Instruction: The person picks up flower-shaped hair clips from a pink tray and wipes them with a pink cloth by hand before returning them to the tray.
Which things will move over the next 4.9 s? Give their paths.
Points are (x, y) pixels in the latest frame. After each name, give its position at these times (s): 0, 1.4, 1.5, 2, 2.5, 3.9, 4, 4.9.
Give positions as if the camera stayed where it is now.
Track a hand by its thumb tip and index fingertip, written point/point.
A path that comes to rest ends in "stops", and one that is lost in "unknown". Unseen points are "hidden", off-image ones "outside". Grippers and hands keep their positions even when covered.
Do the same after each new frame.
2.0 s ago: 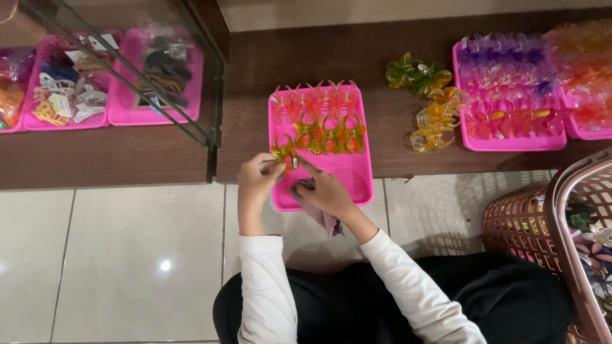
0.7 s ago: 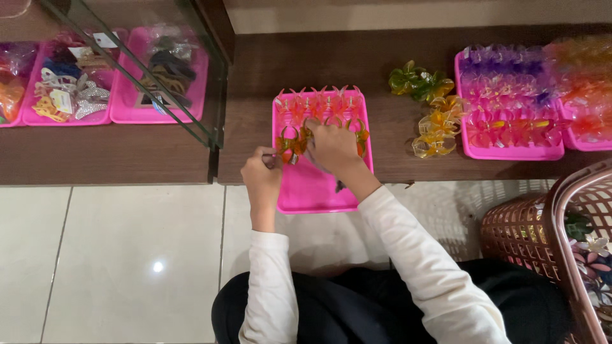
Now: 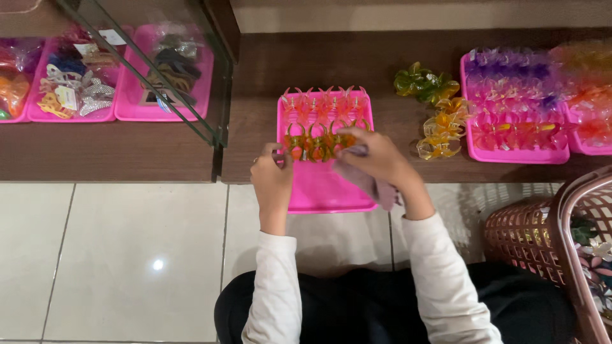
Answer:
pink cloth: (368, 177) (426, 209) (426, 221) (445, 196) (386, 179) (386, 172) (378, 174) (389, 187)
green and orange flower hair clip: (439, 89) (384, 172) (390, 179) (362, 174) (358, 174) (365, 187) (356, 179) (349, 158)
left hand: (285, 154)/(284, 150) (390, 170)/(385, 148) (382, 169)/(385, 162) (357, 151)/(344, 150) (358, 171)/(363, 175) (362, 155)/(359, 153) (354, 151)/(350, 150) (342, 151)/(337, 140)
right hand: (338, 154)/(331, 130) (383, 201)/(393, 144) (386, 204)/(399, 148) (429, 168)/(439, 153) (379, 198)/(377, 190) (393, 183)/(390, 169) (370, 193)/(368, 185) (416, 183)/(409, 176)

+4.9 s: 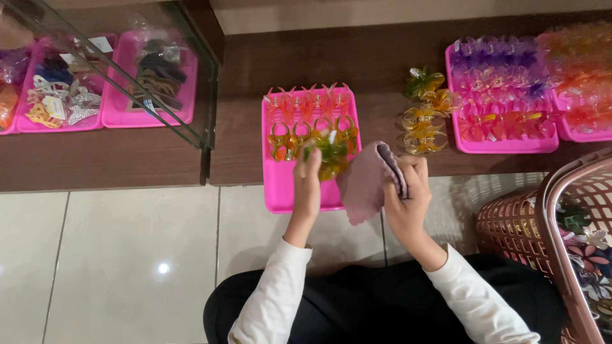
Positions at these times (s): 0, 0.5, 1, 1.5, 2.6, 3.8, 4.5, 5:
pink cloth: (368, 182) (373, 197) (365, 185) (380, 165) (387, 166) (349, 172) (377, 177) (385, 187)
green and orange flower hair clip: (327, 155) (341, 158) (344, 161) (334, 157) (332, 165) (324, 167) (350, 175) (339, 184)
left hand: (317, 148)/(315, 137) (333, 154)/(331, 137) (356, 165)/(346, 140) (321, 150)/(331, 129) (310, 145)/(330, 136) (302, 144)/(315, 143) (355, 176)/(345, 148) (346, 208)/(339, 168)
right hand: (394, 176)/(387, 170) (397, 179)/(390, 175) (364, 184)/(359, 169) (394, 159)/(387, 160) (413, 159)/(413, 163) (356, 187)/(344, 185) (384, 177)/(373, 179) (388, 165)/(381, 164)

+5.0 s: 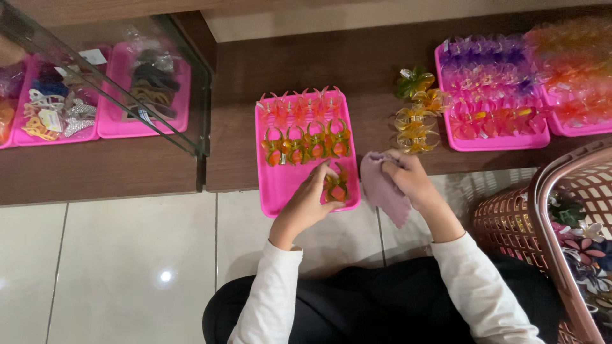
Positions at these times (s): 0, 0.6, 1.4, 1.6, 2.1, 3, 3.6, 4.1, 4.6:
pink cloth: (382, 186) (375, 189) (416, 100) (409, 103) (403, 99) (381, 177) (374, 180) (382, 179) (368, 173)
green and orange flower hair clip: (414, 83) (414, 83) (404, 82) (402, 82) (381, 89) (362, 174) (354, 177) (360, 184) (345, 175)
left hand: (344, 209)/(336, 169) (352, 220)/(344, 169) (337, 203)/(333, 175) (336, 202)/(332, 177) (332, 197)/(328, 176) (351, 164)/(362, 154) (345, 166)/(354, 158) (348, 165)/(361, 159) (334, 163)/(341, 157)
right hand: (385, 164)/(378, 164) (372, 177)/(368, 172) (398, 94)/(428, 73) (387, 99)/(420, 78) (397, 88)/(394, 77) (378, 201)/(373, 188) (358, 200)/(359, 191) (381, 186)/(384, 172) (373, 196)/(360, 190)

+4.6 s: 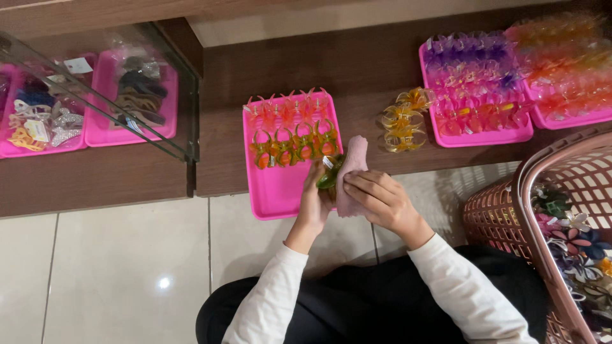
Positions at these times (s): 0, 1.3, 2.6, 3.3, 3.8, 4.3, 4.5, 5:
pink cloth: (352, 174) (349, 176) (369, 153) (343, 175) (347, 167) (364, 162) (375, 167) (372, 184)
green and orange flower hair clip: (330, 176) (327, 175) (344, 185) (328, 156) (327, 162) (324, 163) (308, 166) (309, 190)
left hand: (321, 165)/(329, 158) (325, 168)/(327, 158) (336, 170)/(347, 169) (317, 162)/(322, 157) (319, 163)/(324, 155) (326, 163)/(333, 149) (301, 167)/(303, 151) (312, 193)/(301, 186)
right hand: (357, 196)/(345, 191) (352, 185)/(343, 176) (381, 168)/(369, 172) (337, 196)/(330, 183) (350, 184)/(338, 175) (358, 178)/(341, 166) (391, 164)/(374, 144) (373, 168)/(365, 162)

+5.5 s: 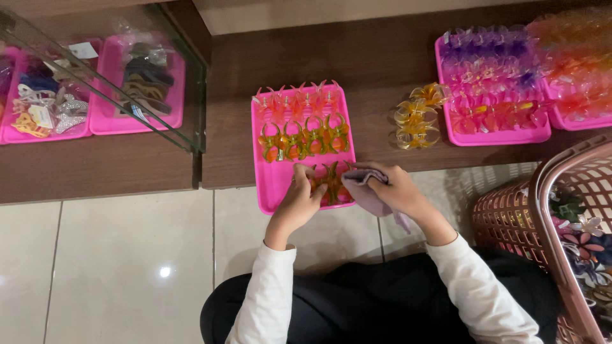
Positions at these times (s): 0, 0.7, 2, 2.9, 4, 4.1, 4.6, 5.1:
pink cloth: (368, 191) (418, 142) (361, 172) (370, 175) (344, 204) (368, 194) (393, 152) (389, 179)
clear yellow flower hair clip: (417, 137) (408, 138) (331, 169) (338, 174) (323, 161) (328, 165) (351, 177) (351, 174)
left hand: (324, 186)/(312, 176) (324, 166)/(318, 159) (322, 156)/(336, 154) (333, 168)/(347, 169) (300, 157)/(308, 160) (303, 161)/(314, 158) (336, 164)/(346, 169) (335, 163)/(336, 152)
right hand: (370, 178)/(353, 162) (421, 156)/(434, 137) (346, 201)/(342, 182) (382, 188)/(366, 182) (350, 208)/(337, 197) (382, 185)/(376, 181) (397, 159)/(395, 149) (370, 178)/(385, 171)

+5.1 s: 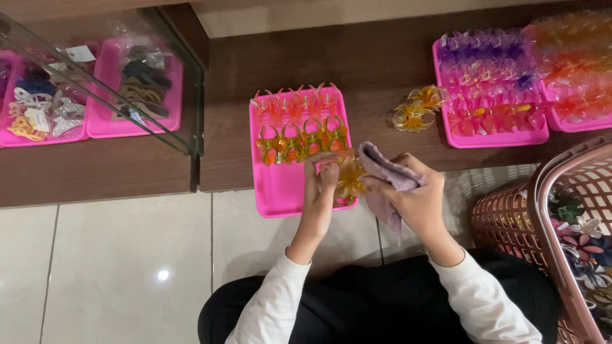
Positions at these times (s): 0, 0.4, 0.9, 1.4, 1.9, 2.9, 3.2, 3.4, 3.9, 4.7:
pink cloth: (386, 182) (380, 173) (357, 189) (361, 167) (339, 182) (409, 155) (391, 185) (395, 187) (407, 149) (422, 162)
clear yellow flower hair clip: (348, 178) (345, 180) (330, 178) (329, 183) (312, 166) (291, 188) stops
clear yellow flower hair clip: (412, 118) (412, 118) (412, 118) (412, 118) (412, 118) (412, 118) (412, 118) (412, 118) (405, 120) (338, 182)
left hand: (332, 166)/(333, 155) (316, 165)/(337, 156) (311, 163)/(328, 148) (303, 160)/(342, 162) (283, 155)/(316, 149) (300, 174)/(290, 171) (302, 181)/(286, 173) (299, 184)/(286, 174) (280, 172)/(271, 168) (315, 156)/(349, 154)
right hand: (368, 181)/(383, 174) (363, 170)/(373, 152) (352, 191)/(353, 181) (378, 191)/(369, 171) (353, 203)/(337, 197) (418, 144)/(415, 140) (386, 170)/(385, 175) (386, 168)/(394, 168) (416, 137)/(420, 133) (419, 133)/(432, 118)

